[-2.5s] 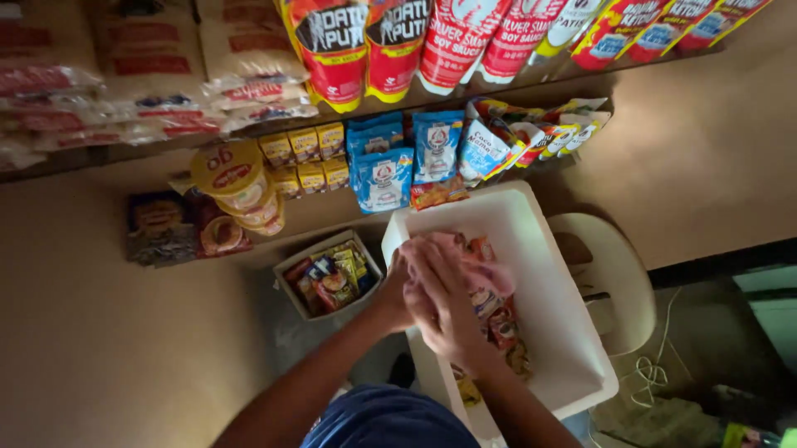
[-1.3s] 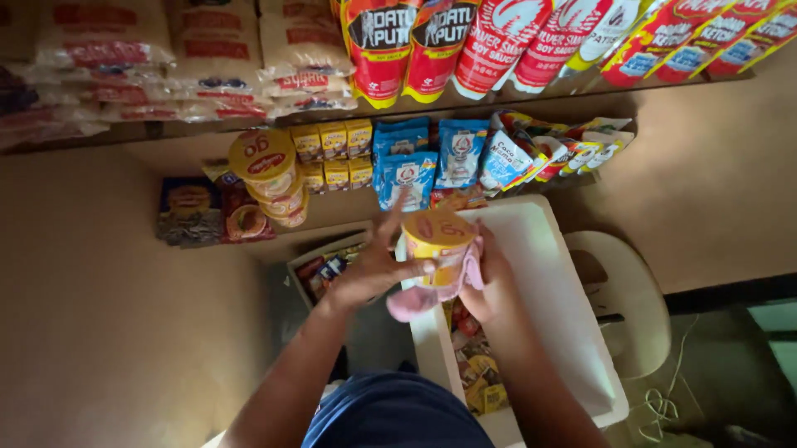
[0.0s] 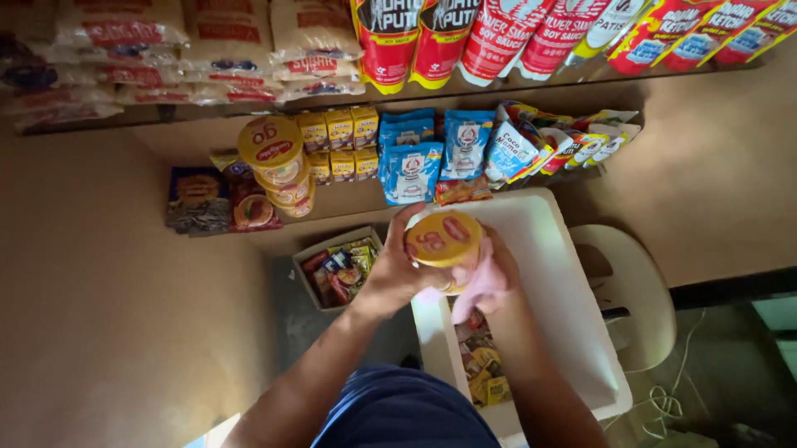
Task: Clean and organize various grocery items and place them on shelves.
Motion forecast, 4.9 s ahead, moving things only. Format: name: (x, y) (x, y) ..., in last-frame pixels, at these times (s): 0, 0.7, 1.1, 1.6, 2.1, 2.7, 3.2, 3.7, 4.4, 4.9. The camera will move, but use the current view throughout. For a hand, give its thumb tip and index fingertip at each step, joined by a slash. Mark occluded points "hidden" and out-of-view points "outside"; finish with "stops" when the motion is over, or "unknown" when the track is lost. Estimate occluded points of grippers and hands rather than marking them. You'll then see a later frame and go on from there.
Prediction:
pink cleaning cloth: (481, 286) (419, 282) (373, 225) (345, 184) (354, 178) (355, 181) (414, 210) (518, 269) (483, 276) (465, 279)
yellow instant noodle cup: (443, 249) (368, 218) (313, 153) (282, 134) (279, 133) (277, 135) (271, 144) stops
left hand: (462, 277)/(425, 205) (408, 241)/(341, 192) (309, 200)/(267, 145) (274, 160)/(242, 114) (270, 158)/(245, 117) (268, 154)/(247, 121) (335, 239)/(324, 222) (432, 265)/(440, 255) (456, 233)/(430, 244) (468, 244)/(439, 231)
right hand: (480, 242)/(459, 214) (408, 263)/(417, 218) (354, 205)/(350, 152) (320, 160)/(309, 128) (325, 160)/(315, 114) (330, 159)/(320, 111) (398, 191)/(396, 158) (514, 252)/(514, 240) (459, 247)/(460, 234) (451, 259)/(455, 241)

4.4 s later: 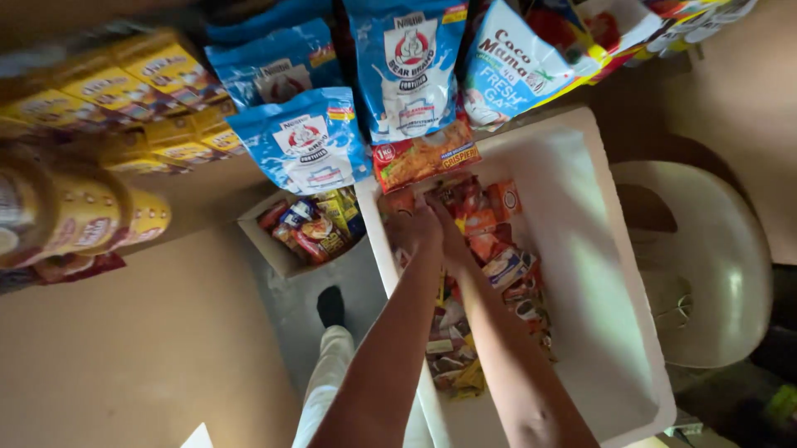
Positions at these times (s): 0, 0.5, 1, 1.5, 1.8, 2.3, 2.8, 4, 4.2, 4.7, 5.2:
pink cleaning cloth: (445, 282) (430, 267) (434, 266) (435, 258) (484, 265) (461, 311) (391, 334) (273, 296) (261, 282) (256, 267) (253, 247)
orange soap box: hidden hidden hidden hidden (451, 241) (423, 302) (276, 362) (161, 255) (151, 237) (177, 199) (187, 164)
left hand: (418, 197)/(384, 213) (429, 224)/(389, 202) (426, 228)/(414, 226) (428, 232)/(414, 225) (451, 258)/(435, 230) (437, 303)/(419, 277) (297, 332)/(320, 301) (220, 242)/(196, 217) (214, 227)/(180, 207) (249, 213)/(243, 196) (242, 199)/(209, 159)
right hand: (421, 220)/(425, 197) (409, 240)/(417, 210) (426, 240)/(427, 221) (435, 241)/(439, 225) (488, 256)/(489, 239) (483, 276)/(468, 269) (393, 343)/(391, 293) (263, 294)/(255, 232) (247, 276)/(237, 222) (237, 252)/(229, 199) (235, 235)/(239, 172)

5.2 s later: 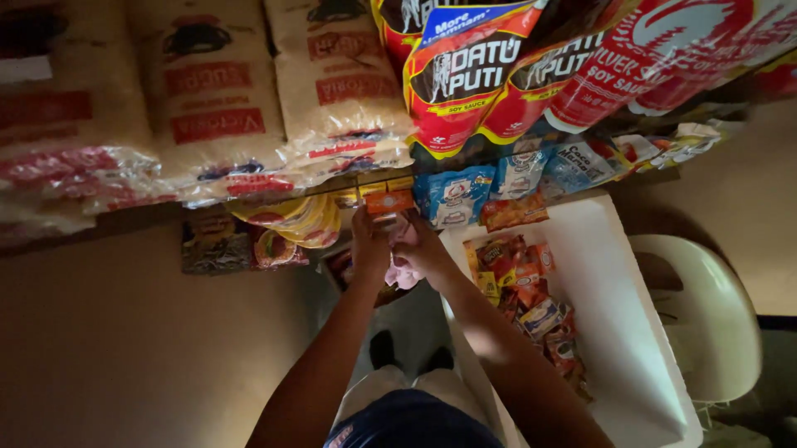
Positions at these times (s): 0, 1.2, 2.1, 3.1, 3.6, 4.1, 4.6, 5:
pink cleaning cloth: (402, 261) (549, 305) (539, 264) (519, 267) (492, 263) (500, 305) (436, 268) (432, 259)
orange soap box: hidden hidden (523, 275) (503, 262) (467, 251) (452, 263) (398, 211) (401, 192)
left hand: (383, 232)/(365, 203) (497, 281)/(503, 275) (515, 281)/(514, 274) (506, 286)/(494, 253) (469, 267)/(464, 243) (449, 272)/(437, 254) (399, 227)/(380, 200) (393, 207)/(375, 180)
right hand: (394, 252)/(397, 211) (546, 299)/(553, 275) (537, 275)/(541, 251) (532, 237)/(521, 225) (490, 271)/(492, 241) (492, 284)/(484, 257) (424, 244)/(426, 205) (420, 239)/(433, 189)

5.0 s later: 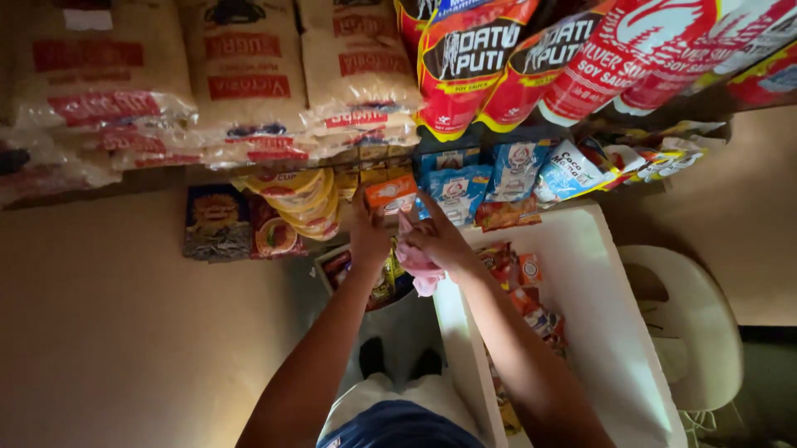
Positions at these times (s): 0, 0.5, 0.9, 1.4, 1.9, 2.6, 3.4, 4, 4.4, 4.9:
pink cleaning cloth: (418, 261) (420, 263) (418, 262) (442, 277) (564, 319) (520, 296) (597, 317) (637, 349) (698, 353) (641, 367)
orange soap box: (391, 194) (394, 189) (394, 185) (393, 178) stops
orange soap box: (523, 301) (523, 301) (523, 301) (523, 301) (523, 301) (507, 293) (546, 294) (611, 339) (614, 338) (640, 335)
left hand: (382, 209)/(366, 182) (379, 209)/(362, 181) (378, 212)/(371, 187) (392, 244)/(382, 226) (506, 294)/(504, 293) (514, 298)/(504, 284) (536, 287)/(546, 284) (632, 356)/(609, 310) (621, 373)/(596, 317) (624, 367)/(636, 318)
right hand: (408, 241)/(422, 193) (406, 240)/(423, 193) (403, 242)/(427, 192) (435, 266)/(432, 232) (576, 296)/(573, 294) (522, 295)/(529, 285) (596, 325)/(597, 297) (633, 339)/(623, 323) (687, 340)/(689, 331) (677, 328)/(651, 309)

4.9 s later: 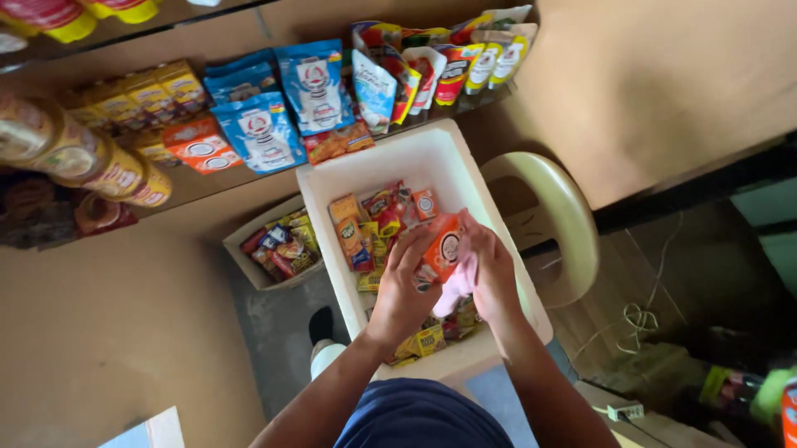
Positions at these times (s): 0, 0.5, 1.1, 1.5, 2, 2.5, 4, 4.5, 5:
pink cleaning cloth: (458, 281) (467, 261) (344, 254) (267, 225) (266, 214) (259, 210) (449, 237) (429, 254) (435, 236)
orange soap box: (442, 248) (415, 251) (299, 220) (211, 190) (223, 172) (223, 169) (235, 173) stops
left hand: (436, 284)/(432, 231) (413, 270)/(387, 227) (296, 240)/(283, 209) (213, 203)/(186, 180) (229, 190)/(206, 169) (235, 186)/(203, 164) (394, 220)/(393, 210) (430, 210)/(424, 189) (436, 201)/(436, 197)
right hand: (486, 234)/(463, 220) (466, 245)/(464, 237) (331, 252)/(330, 239) (244, 220)/(244, 194) (239, 199)/(240, 173) (231, 195)/(242, 165) (448, 221)/(446, 219) (446, 227)/(433, 229) (452, 211)/(438, 217)

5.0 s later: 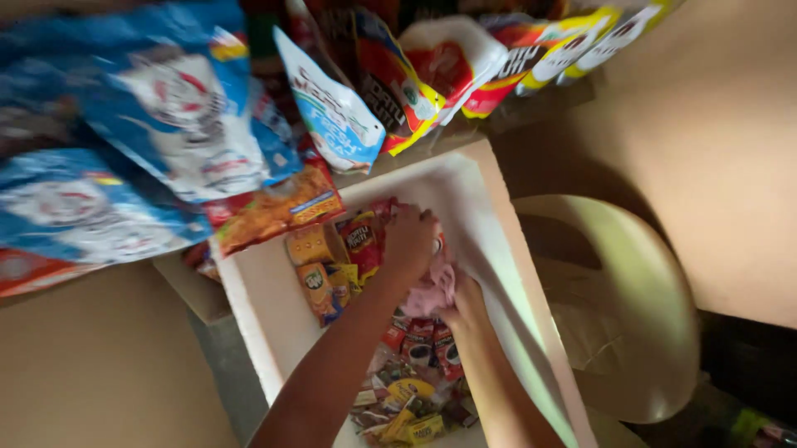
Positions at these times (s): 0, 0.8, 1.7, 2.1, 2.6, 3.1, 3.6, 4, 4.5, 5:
pink cleaning cloth: (431, 289) outside outside outside outside outside (139, 382) (105, 383) (124, 369) (146, 350)
orange soap box: (433, 239) (319, 394) (205, 446) (119, 447) (122, 443) (62, 349) (27, 272) (33, 270) (67, 251) (92, 238)
left hand: (432, 231)/(433, 224) (337, 438)/(343, 374) outside/(176, 414) outside outside/(73, 416) (63, 356)/(23, 322) (34, 301)/outside (59, 300)/outside (96, 283)/(50, 227) (101, 289)/(48, 232)
right hand: (456, 252)/(436, 258) outside/(321, 437) outside outside outside (61, 447)/(120, 351) (42, 349)/(103, 252) (43, 352)/(72, 262) (90, 335)/(82, 292) (104, 305)/(114, 267)

